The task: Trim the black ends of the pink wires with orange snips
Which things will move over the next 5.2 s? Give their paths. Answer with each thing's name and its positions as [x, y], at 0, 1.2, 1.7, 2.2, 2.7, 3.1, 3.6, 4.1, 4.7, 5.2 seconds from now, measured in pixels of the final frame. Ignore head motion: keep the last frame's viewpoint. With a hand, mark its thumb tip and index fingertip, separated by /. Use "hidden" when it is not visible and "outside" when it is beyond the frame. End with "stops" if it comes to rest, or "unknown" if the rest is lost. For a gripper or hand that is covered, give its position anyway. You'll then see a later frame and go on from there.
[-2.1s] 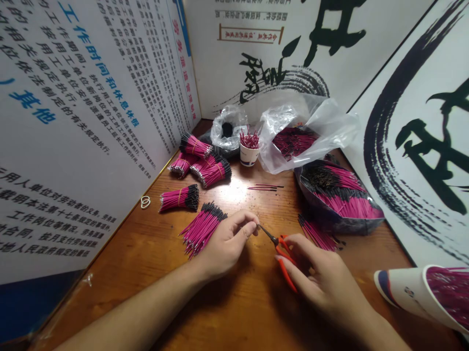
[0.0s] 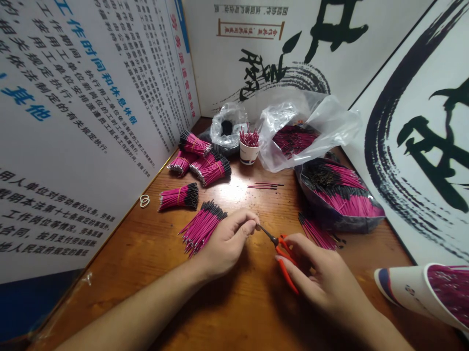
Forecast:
orange-handled snips: [282, 249] [282, 249] [284, 248] [282, 249] [283, 248] [299, 233] [303, 231] [296, 236] [285, 244] [281, 247]
pink wire with black end: [251, 222] [251, 223] [251, 223] [251, 223] [252, 222] [238, 207] hidden hidden hidden hidden
left hand: [255, 221]/[257, 232] [255, 221]/[257, 231] [256, 222]/[258, 231] [256, 222]/[258, 230] [257, 222]/[258, 230] [244, 211]/[241, 215] [213, 206]/[209, 211] [255, 227]/[253, 233] [258, 224]/[254, 226] [257, 226]/[256, 228]
right hand: [281, 259]/[283, 258] [281, 260]/[284, 260] [284, 257]/[286, 259] [280, 258]/[284, 259] [283, 257]/[285, 258] [298, 241]/[300, 234] [309, 239]/[312, 236] [292, 246]/[293, 240] [284, 253]/[283, 245] [278, 257]/[280, 252]

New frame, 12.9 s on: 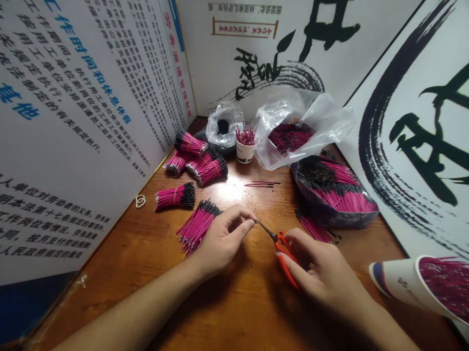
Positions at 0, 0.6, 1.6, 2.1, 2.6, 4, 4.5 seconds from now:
orange-handled snips: [281, 246] [281, 246] [282, 242] [278, 243] [277, 242] [280, 239] [295, 229]
pink wire with black end: [248, 219] [249, 220] [246, 218] [246, 219] [246, 219] [250, 226] [215, 199]
left hand: [253, 221]/[256, 225] [254, 223]/[256, 227] [253, 220]/[252, 225] [255, 222]/[253, 223] [257, 222]/[252, 221] [256, 231]/[258, 229] [221, 205]/[221, 206]
right hand: [280, 254]/[285, 257] [281, 256]/[284, 259] [281, 253]/[281, 250] [278, 253]/[277, 249] [278, 252]/[278, 249] [280, 249]/[279, 243] [294, 238]/[297, 238]

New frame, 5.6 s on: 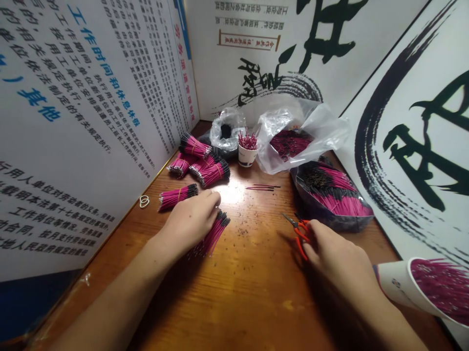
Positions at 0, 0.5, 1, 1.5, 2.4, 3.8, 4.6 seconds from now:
orange-handled snips: [301, 232] [302, 233] [299, 234] [295, 237] [280, 264] [281, 250] [279, 253]
pink wire with black end: hidden hidden hidden hidden [269, 258] [253, 224] [253, 226]
left hand: [216, 207]/[216, 210] [222, 206]/[219, 210] [226, 209]/[222, 215] [232, 214]/[229, 220] [268, 254]/[262, 256] [262, 226]/[258, 227] [260, 228]/[257, 230]
right hand: [306, 240]/[308, 239] [307, 241]/[309, 241] [303, 242]/[307, 243] [299, 244]/[304, 245] [286, 269]/[285, 269] [280, 259]/[285, 263] [278, 260]/[284, 267]

